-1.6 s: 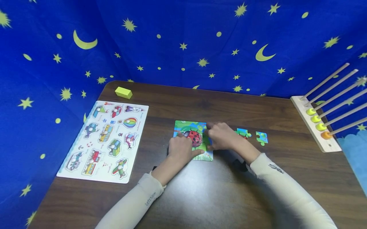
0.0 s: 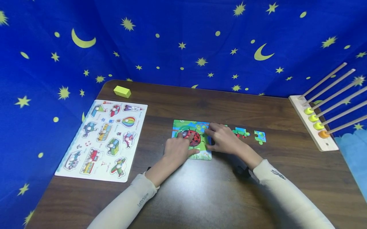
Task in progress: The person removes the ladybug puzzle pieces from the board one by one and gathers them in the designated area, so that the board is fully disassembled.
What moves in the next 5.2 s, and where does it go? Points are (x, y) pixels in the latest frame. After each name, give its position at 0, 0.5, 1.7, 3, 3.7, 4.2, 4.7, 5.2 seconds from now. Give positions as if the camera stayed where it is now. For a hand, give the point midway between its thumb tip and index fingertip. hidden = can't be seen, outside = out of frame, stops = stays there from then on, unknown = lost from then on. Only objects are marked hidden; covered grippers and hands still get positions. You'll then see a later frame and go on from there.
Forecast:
green jigsaw piece with red ladybug tail: (202, 139) (203, 138) (203, 139) (203, 138) (203, 136) (229, 141) (259, 150) (266, 154)
right hand: (204, 140) (204, 140) (204, 143) (204, 140) (207, 137) (232, 143) (261, 152) (269, 155)

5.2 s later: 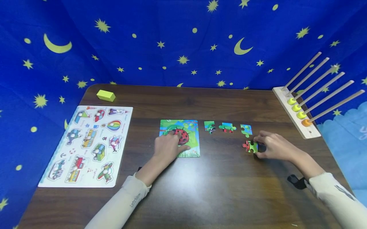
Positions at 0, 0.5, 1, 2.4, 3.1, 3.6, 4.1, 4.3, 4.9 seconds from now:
red jigsaw piece with black spots: (181, 136) (181, 136) (181, 136) (179, 136) (179, 136) (180, 136) (180, 135) (183, 137) (213, 140)
left hand: (184, 142) (183, 141) (171, 141) stops
right hand: (254, 148) (252, 147) (246, 143) (176, 137) (176, 137) (177, 138) (178, 138) (183, 136) (212, 140)

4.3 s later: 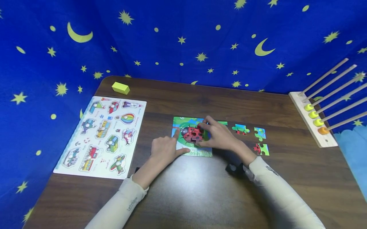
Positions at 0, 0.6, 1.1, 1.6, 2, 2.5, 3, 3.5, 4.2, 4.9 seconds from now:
red jigsaw piece with black spots: (196, 135) (227, 141) (244, 145) (243, 145) stops
right hand: (196, 135) (226, 141) (241, 145) (239, 144) (234, 143) (207, 141) (184, 137) stops

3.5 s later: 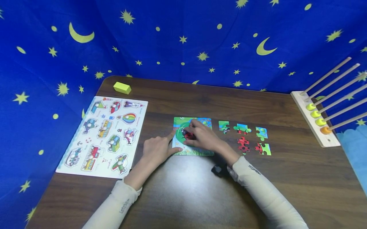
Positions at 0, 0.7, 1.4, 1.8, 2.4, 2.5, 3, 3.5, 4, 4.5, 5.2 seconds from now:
green jigsaw piece with ladybug head: (182, 135) (182, 134) (181, 135) (181, 134) (183, 133) (183, 133) (182, 134) (184, 132) (181, 134) (182, 133) (218, 135)
right hand: (182, 138) (183, 136) (184, 136) (186, 137) (183, 137) (183, 137) (183, 136) (184, 137) (185, 138) (185, 136) (221, 140)

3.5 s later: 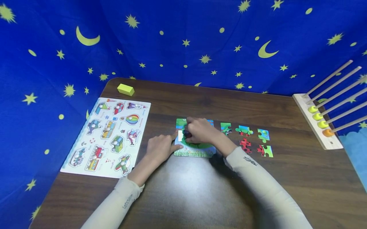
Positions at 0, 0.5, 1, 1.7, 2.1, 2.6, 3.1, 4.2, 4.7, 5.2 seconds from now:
green jigsaw piece with ladybug head: (186, 134) (183, 135) (185, 134) (220, 136) (227, 142) (228, 143) hidden hidden hidden (231, 142)
light green grass corner jigsaw piece: (208, 151) (208, 151) (208, 151) (208, 151) (208, 151) (208, 151) (208, 151) (209, 151) (209, 149) (232, 153)
left hand: (179, 139) (179, 139) (179, 138) (179, 138) (179, 139) (180, 138) (191, 149) stops
right hand: (186, 138) (187, 139) (187, 137) (222, 142) (228, 145) (224, 145) (206, 148) (205, 147) (206, 149) (230, 152)

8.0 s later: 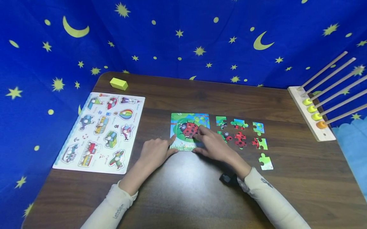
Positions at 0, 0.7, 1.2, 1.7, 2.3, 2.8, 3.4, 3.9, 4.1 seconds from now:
green grass edge jigsaw piece: (190, 146) (191, 143) (191, 144) (193, 141) (206, 143) (239, 155) (244, 158) (251, 159) (251, 159)
right hand: (191, 144) (192, 145) (191, 143) (192, 143) (209, 144) (239, 155) (238, 156) (190, 143) (178, 141)

